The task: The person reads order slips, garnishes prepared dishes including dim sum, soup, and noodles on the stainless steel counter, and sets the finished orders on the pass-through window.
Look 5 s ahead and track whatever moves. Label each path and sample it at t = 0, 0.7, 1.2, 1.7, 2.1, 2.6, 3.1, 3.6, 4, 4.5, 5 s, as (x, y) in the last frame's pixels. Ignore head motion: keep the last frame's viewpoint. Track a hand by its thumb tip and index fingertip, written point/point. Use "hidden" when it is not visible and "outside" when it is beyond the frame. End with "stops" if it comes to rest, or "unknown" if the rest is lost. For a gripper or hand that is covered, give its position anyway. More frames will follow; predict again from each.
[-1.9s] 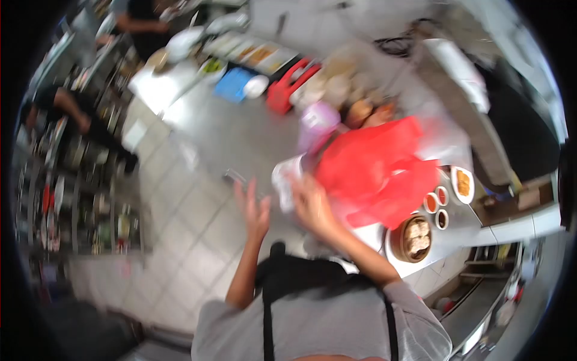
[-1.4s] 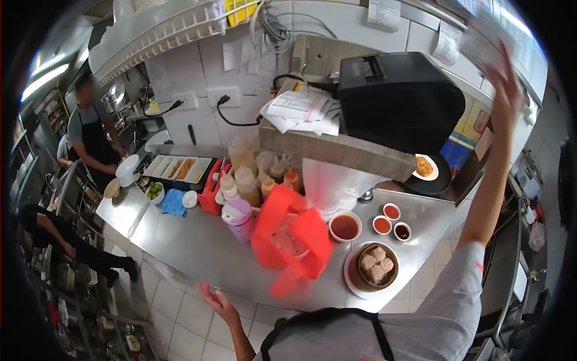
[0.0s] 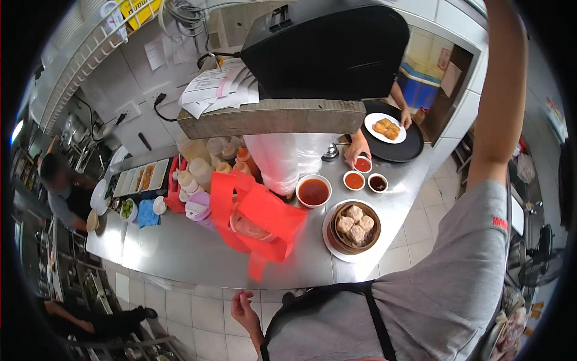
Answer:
white printed order slip: hidden (231, 291) (215, 285) (236, 285) (242, 286) (309, 228) (302, 247) (222, 271) (209, 268) (193, 266) (195, 271)
left hand: (242, 296)/(243, 290) (227, 300)/(228, 288) (213, 295)/(213, 284) (230, 291)/(229, 280) (236, 284)/(240, 273) (233, 286)/(241, 253) (241, 290)/(246, 270) (221, 288)/(221, 275) (208, 286)/(207, 270) (185, 280)/(194, 262) (198, 288)/(186, 264)

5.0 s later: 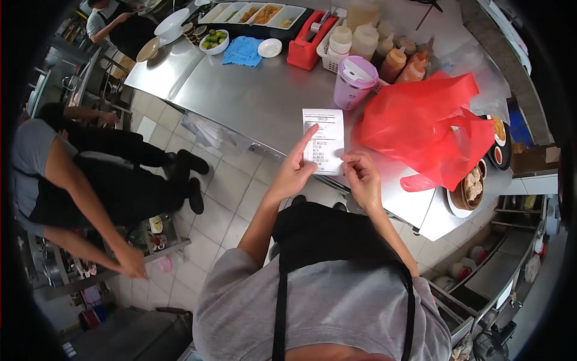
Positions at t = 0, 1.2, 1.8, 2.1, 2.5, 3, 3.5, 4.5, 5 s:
white printed order slip: (323, 142) (324, 138) (324, 140) (324, 140) (325, 139) (496, 235) hidden hidden hidden
left hand: (314, 165)/(316, 127) (313, 164)/(313, 137) (313, 165)/(313, 136) (313, 166)/(312, 137) (314, 165)/(302, 126) (313, 159)/(291, 124) (311, 140)/(280, 121) (330, 168)/(298, 154) (342, 200)/(356, 166)
right hand: (347, 165)/(345, 158) (334, 167)/(334, 162) (335, 145)/(338, 127) (334, 141)/(336, 119) (335, 144)/(332, 126) (502, 225)/(516, 219) unknown

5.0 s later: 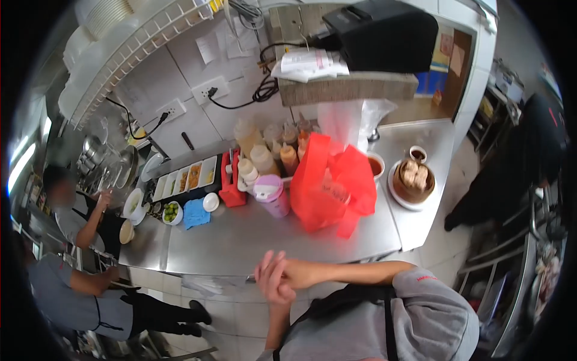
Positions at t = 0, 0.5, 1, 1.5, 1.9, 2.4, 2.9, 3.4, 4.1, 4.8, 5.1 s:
bamboo dim sum steamer on white plate: (413, 180) (413, 180) (415, 183) (428, 173) (417, 112) (408, 114) (403, 114) stops
small cup of dark sauce: (417, 154) (417, 154) (417, 154) (417, 154) (417, 154) (417, 154) (417, 154) (417, 154) (397, 163) (398, 162) hidden
left hand: (286, 282)/(280, 259) (271, 328)/(266, 322) (287, 309)/(283, 300) (307, 284)/(305, 278) (305, 283)/(301, 280) (303, 300)/(290, 299) (298, 298)/(289, 294) (298, 293)/(294, 288) (298, 305)/(294, 302) (304, 337)/(306, 341) (282, 350)/(291, 354)
right hand: (269, 285)/(272, 282) (372, 243)/(370, 238) (421, 205)/(421, 208) (443, 194)/(442, 191) (425, 130)/(428, 130) (401, 125)/(409, 128) (425, 131)/(425, 137) (427, 143)/(425, 146) (410, 148)/(407, 152) (461, 205)/(460, 202) (394, 271)/(398, 273)

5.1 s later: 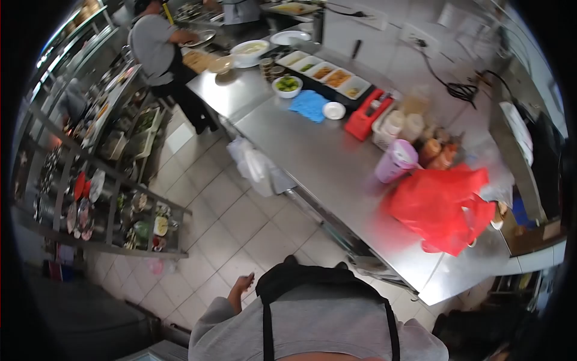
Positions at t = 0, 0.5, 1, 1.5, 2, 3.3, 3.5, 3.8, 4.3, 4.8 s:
large white bowl of soup on plate: (250, 51) (250, 51) (250, 51) (250, 51) (250, 51) (250, 51) (250, 51) (251, 51) (254, 48) (247, 35)
clear garnish tray lid: (325, 74) (325, 74) (326, 72) (333, 78) (328, 58) (341, 64) stops
left hand: (253, 271)/(254, 280) (241, 215)/(244, 213) (200, 152)/(203, 151) (204, 89)/(209, 90) (204, 75)/(209, 76) (215, 48)/(217, 49) (232, 42)/(235, 47) (242, 41)/(246, 50) (246, 40)/(250, 47) (238, 28)/(243, 35)
right hand: (385, 300)/(385, 304) (310, 173)/(315, 170) (314, 62)/(316, 62) (325, 72)/(326, 74) (314, 41)/(315, 42) (249, 40)/(253, 39) (246, 53)/(256, 55) (262, 48)/(267, 55) (268, 48)/(270, 50) (262, 31)/(266, 35)

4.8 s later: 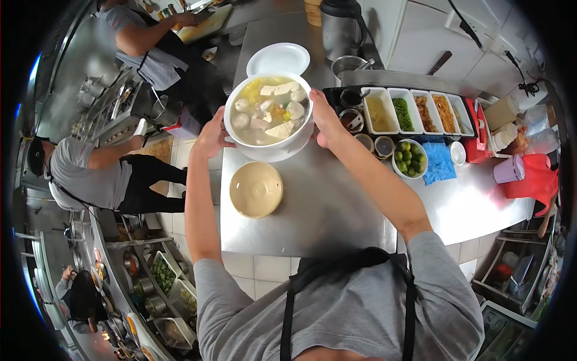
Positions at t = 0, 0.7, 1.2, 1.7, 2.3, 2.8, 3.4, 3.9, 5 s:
large white bowl of soup on plate: (270, 112) (371, 214) (419, 221) (432, 217) (432, 218) (432, 218) (432, 218) (432, 218) (433, 227)
blue cleaning cloth: (438, 162) (438, 162) (438, 162) (438, 162) (438, 162) (438, 162) (438, 162) (438, 162) (448, 180)
pinch of chopped green onions: hidden hidden hidden hidden hidden (456, 179) (448, 233) (487, 248) (487, 248)
left hand: (222, 106)/(237, 113) (319, 221)/(318, 212) (392, 230)/(390, 222) (402, 226)/(397, 215) (365, 249)/(359, 233) (363, 252)/(359, 236) (382, 241)/(376, 226) (401, 254)/(393, 245) (417, 256)/(396, 247)
right hand: (312, 92)/(308, 91) (419, 190)/(405, 182) (452, 202)/(441, 195) (448, 150)/(443, 144) (401, 110)/(398, 109) (446, 166)/(439, 162) (442, 226)/(439, 222) (451, 225)/(448, 219) (456, 188)/(454, 186)

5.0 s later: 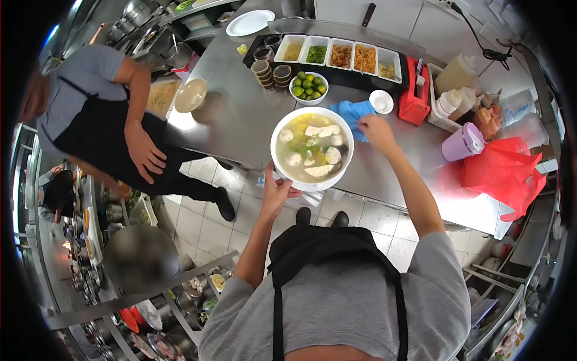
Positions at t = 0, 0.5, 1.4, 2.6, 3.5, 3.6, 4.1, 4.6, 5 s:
large white bowl of soup on plate: (312, 148) (334, 155) (342, 155) (343, 155) (348, 148) (348, 148) (350, 148) (347, 155) (346, 154)
blue cleaning cloth: (353, 117) (381, 144) (394, 133) (384, 128) (302, 168) (313, 179) (409, 157) (414, 154) (414, 154)
left hand: (291, 177)/(275, 163) (303, 178)/(292, 158) (309, 176)/(299, 154) (308, 177)/(299, 155) (280, 179)/(306, 176) (273, 183)/(293, 183) (304, 138)/(312, 132) (288, 151)/(309, 139) (281, 154)/(304, 139)
right hand: (362, 126)/(361, 125) (397, 158)/(393, 146) (402, 130)/(394, 123) (393, 129)/(387, 122) (330, 204)/(332, 202) (351, 212)/(353, 210) (421, 162)/(416, 150) (403, 162)/(383, 151) (404, 156)/(386, 144)

